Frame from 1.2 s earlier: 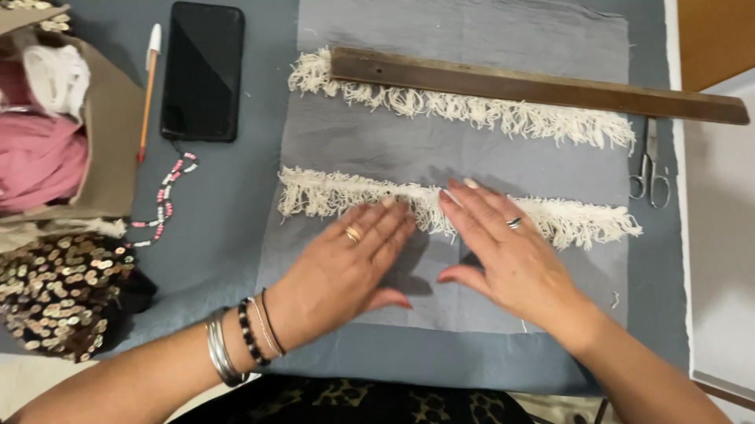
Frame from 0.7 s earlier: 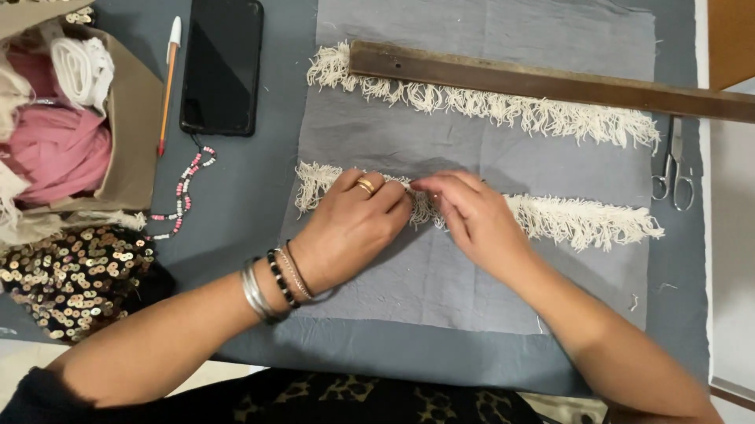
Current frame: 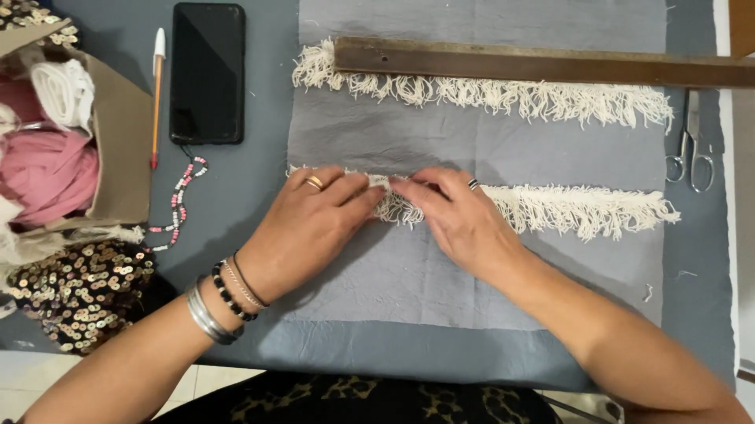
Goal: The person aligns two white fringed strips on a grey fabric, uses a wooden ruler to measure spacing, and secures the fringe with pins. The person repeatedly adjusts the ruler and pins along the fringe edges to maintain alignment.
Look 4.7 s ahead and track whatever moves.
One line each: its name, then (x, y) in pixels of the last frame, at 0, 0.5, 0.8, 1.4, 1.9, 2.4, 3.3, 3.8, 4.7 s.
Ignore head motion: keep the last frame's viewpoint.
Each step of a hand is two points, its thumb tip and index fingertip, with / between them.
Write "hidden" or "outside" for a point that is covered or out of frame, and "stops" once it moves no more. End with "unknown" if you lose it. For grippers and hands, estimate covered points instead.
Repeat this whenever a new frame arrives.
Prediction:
long brown wooden ruler: (550, 65) (550, 65) (550, 65) (550, 65) (550, 65) (550, 65) (550, 62) (670, 28) (536, 344)
left hand: (371, 217)/(380, 201) (298, 196)/(304, 176) (290, 189)/(293, 171) (284, 219)/(312, 191) (426, 272)/(422, 199) (451, 288)/(455, 200) (384, 72)/(385, 34) (358, 42)/outside (368, 329)/(356, 305)
right hand: (425, 205)/(399, 188) (415, 212)/(394, 187) (352, 276)/(340, 193) (350, 280)/(339, 193) (439, 286)/(440, 202) (484, 285)/(496, 197) (656, 98)/(650, 38) outside (688, 416)/(729, 392)

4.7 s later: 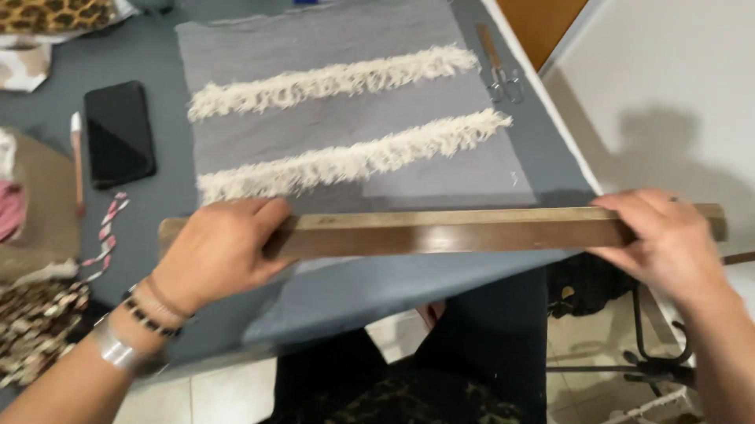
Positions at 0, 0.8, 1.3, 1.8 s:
long brown wooden ruler: (446, 232) (448, 87) (559, 164) (618, 69)
left hand: (295, 255)/(275, 233) (293, 136)/(278, 103) (448, 269)/(418, 239) (603, 235)/(572, 220)
right hand: (589, 246)/(596, 207) (609, 38)/(597, 7) (619, 130)/(559, 108) (661, 0)/outside

